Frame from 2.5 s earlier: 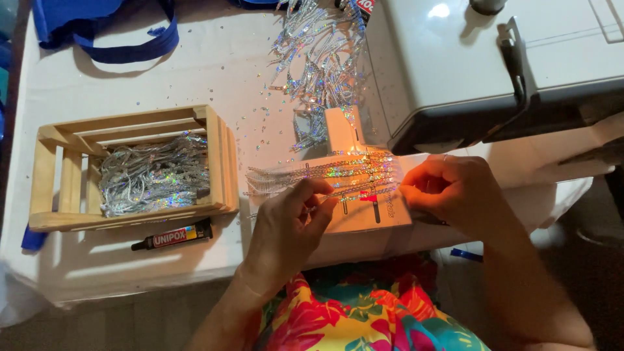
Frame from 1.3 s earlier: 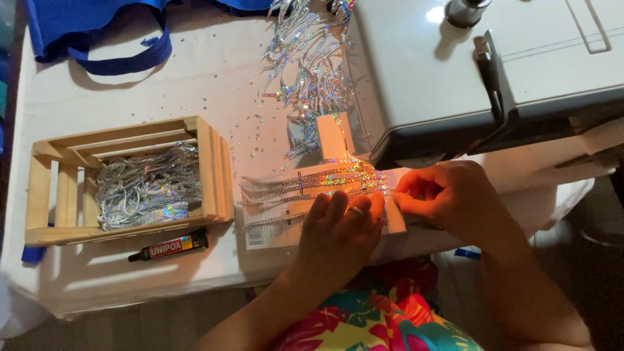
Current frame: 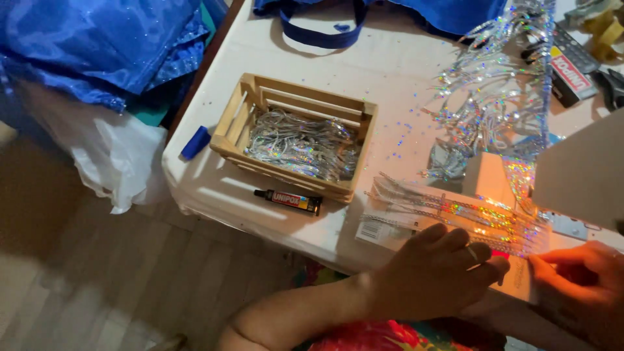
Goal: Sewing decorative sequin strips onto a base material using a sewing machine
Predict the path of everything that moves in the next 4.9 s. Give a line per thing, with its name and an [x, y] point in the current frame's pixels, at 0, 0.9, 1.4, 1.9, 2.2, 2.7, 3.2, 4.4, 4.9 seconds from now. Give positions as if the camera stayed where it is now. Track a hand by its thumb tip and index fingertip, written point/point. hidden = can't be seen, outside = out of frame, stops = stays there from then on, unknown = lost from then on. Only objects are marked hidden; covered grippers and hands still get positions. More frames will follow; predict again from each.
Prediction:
silver holographic sequin strip: hidden hidden hidden [318, 147] [315, 137] [335, 161] [416, 286] [470, 322] [469, 316]
left hand: [487, 275]/[501, 266] [318, 145]/[322, 149] [313, 146]/[315, 149] [317, 141]/[314, 143] [308, 131]/[307, 133] [319, 150]/[315, 151] [399, 281]/[412, 286] [469, 321]/[461, 329] [470, 318]/[464, 325]

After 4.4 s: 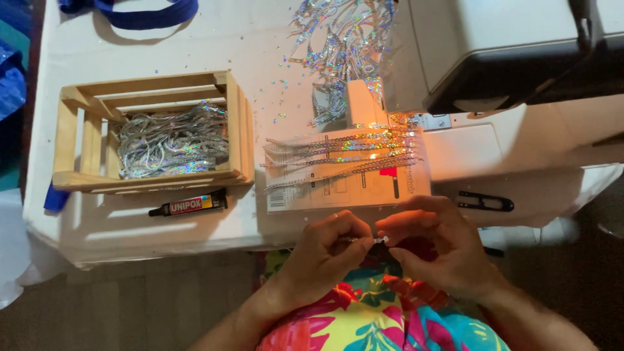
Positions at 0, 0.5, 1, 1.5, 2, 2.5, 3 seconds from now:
silver holographic sequin strip: [372, 240] [366, 238] [378, 238] [362, 194] [352, 185] stops
left hand: [369, 240]/[365, 250] [370, 237]/[368, 246] [387, 237]/[383, 246] [326, 197]/[321, 205] [301, 175]/[293, 169] [395, 180]/[405, 175] [402, 178]/[406, 174]
right hand: [393, 257]/[405, 206] [406, 257]/[410, 257] [404, 237]/[403, 233] [431, 181]/[433, 179] [430, 179]/[429, 172] [428, 178]/[429, 174] [422, 177]/[438, 171]

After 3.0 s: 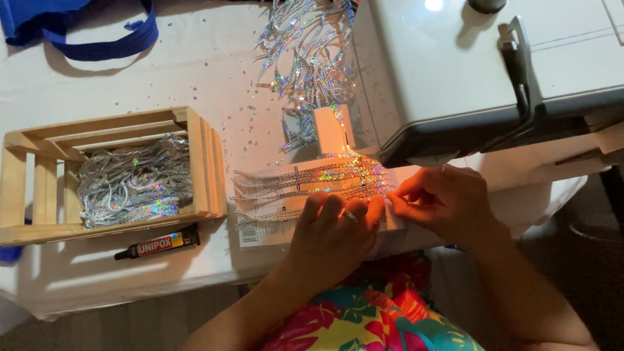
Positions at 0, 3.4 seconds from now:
silver holographic sequin strip: [327, 208] [370, 206]
left hand: [369, 212]/[373, 207] [58, 155]/[64, 148]
right hand: [393, 202]/[408, 197] [430, 191]/[426, 195]

